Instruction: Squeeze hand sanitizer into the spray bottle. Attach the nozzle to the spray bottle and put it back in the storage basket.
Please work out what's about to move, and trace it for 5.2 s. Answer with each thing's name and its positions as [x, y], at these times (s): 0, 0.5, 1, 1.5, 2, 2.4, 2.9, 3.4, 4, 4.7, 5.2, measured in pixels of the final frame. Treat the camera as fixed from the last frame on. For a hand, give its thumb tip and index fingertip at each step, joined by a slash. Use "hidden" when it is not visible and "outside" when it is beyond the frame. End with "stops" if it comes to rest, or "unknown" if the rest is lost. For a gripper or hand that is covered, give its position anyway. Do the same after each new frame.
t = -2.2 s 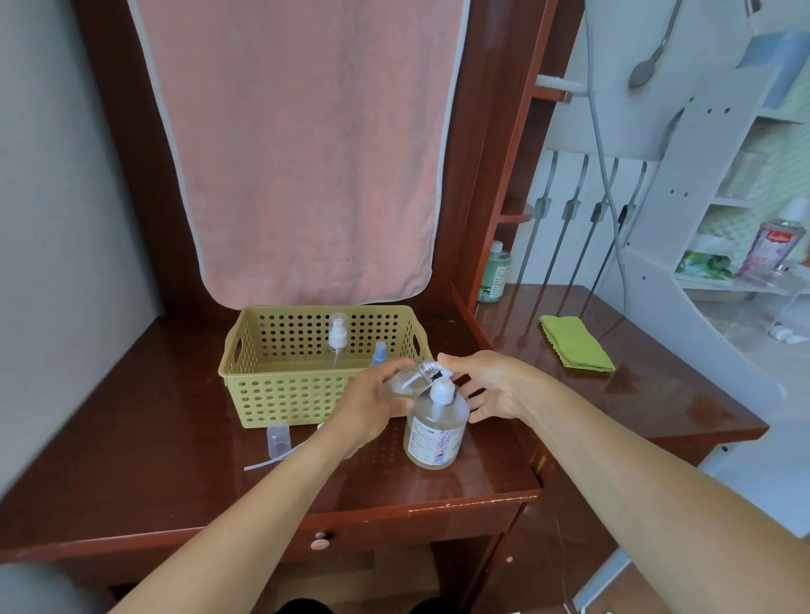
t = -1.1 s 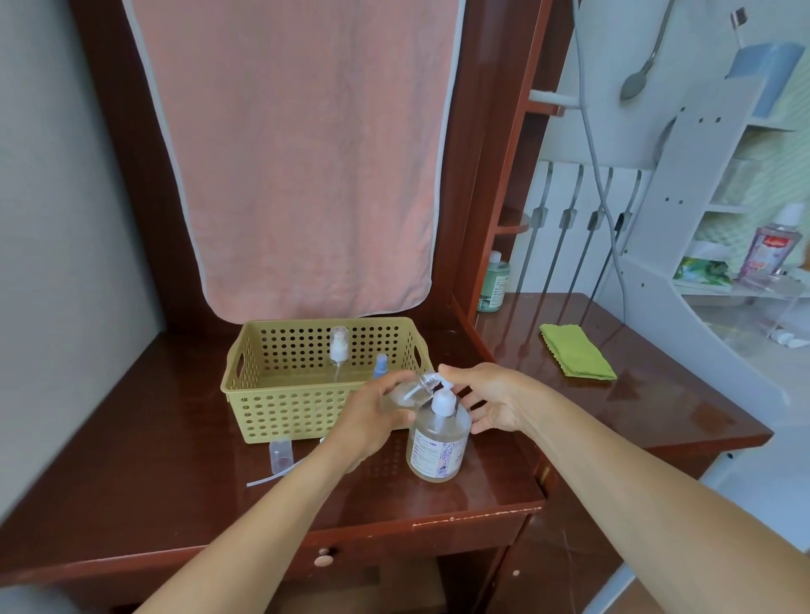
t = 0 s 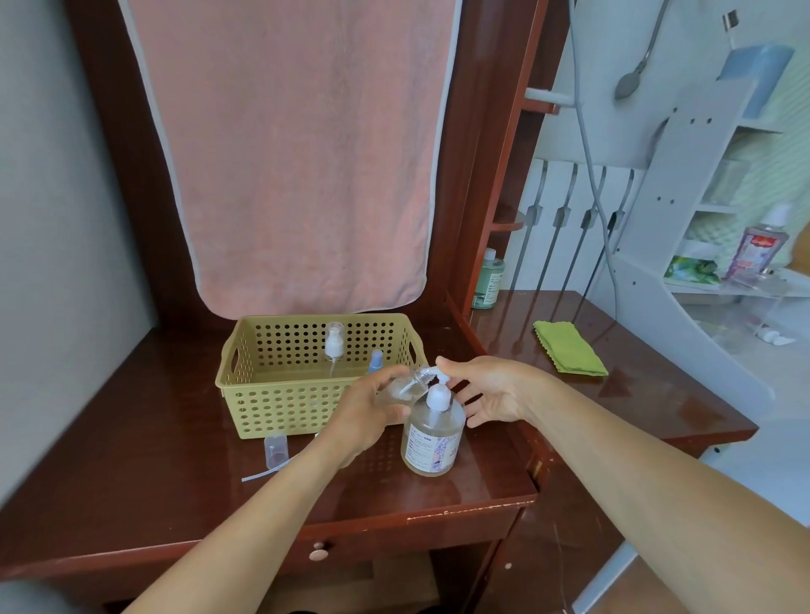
small clear spray bottle: [400, 390] [398, 394] [398, 395] [398, 394] [400, 394] [392, 396] [277, 377] [234, 404] [253, 400] [293, 386] [304, 397]
white nozzle with dip tube: [283, 465] [283, 465] [283, 465] [283, 465] [283, 465] [283, 465] [283, 465] [274, 454] [202, 331] [177, 301] [160, 315]
left hand: [409, 409]/[418, 371] [410, 412]/[419, 374] [410, 412]/[421, 376] [409, 413]/[418, 374] [411, 412]/[420, 374] [403, 415]/[411, 380] [294, 381]/[284, 338] [253, 406]/[245, 362] [272, 409]/[263, 358] [312, 408]/[306, 353] [327, 400]/[316, 344]
right hand: [433, 361]/[440, 392] [430, 379]/[442, 385] [428, 376]/[442, 381] [429, 375]/[442, 379] [428, 373]/[441, 379] [437, 363]/[444, 384] [350, 433]/[346, 425] [338, 442]/[323, 426] [394, 356]/[387, 336] [331, 330]/[322, 313] [313, 359]/[294, 330]

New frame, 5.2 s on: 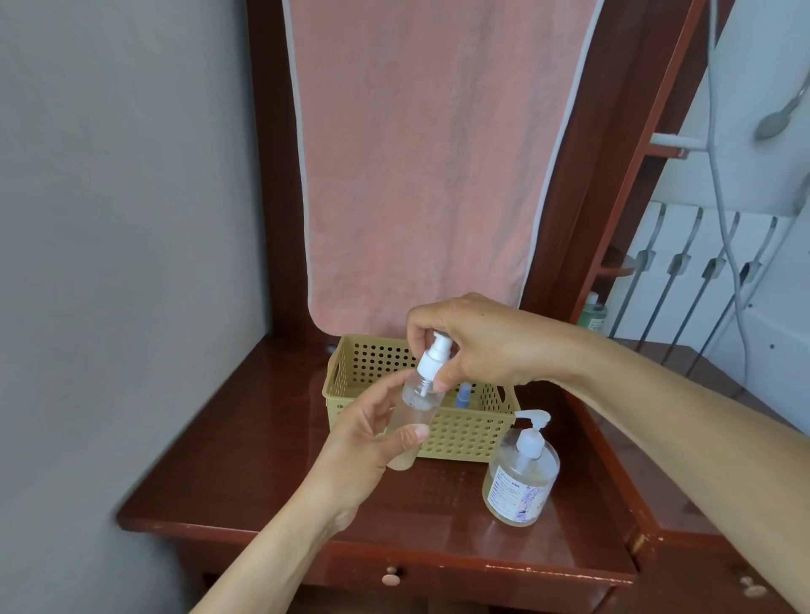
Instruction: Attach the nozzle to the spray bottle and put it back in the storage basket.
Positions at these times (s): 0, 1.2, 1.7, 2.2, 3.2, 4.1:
small clear spray bottle: [413, 422] [431, 385] [441, 387] [446, 392] [450, 396] [475, 463]
white nozzle with dip tube: [433, 361] [471, 312] [482, 318] [481, 320] [483, 327] [493, 404]
left hand: [435, 429]/[425, 373] [453, 397]/[451, 341] [463, 401]/[457, 343] [479, 402]/[460, 341] [474, 408]/[465, 345] [345, 440]/[346, 414]
right hand: [426, 388]/[413, 358] [428, 348]/[441, 322] [447, 342]/[444, 327] [450, 348]/[443, 314] [451, 339]/[446, 331] [463, 436]/[464, 403]

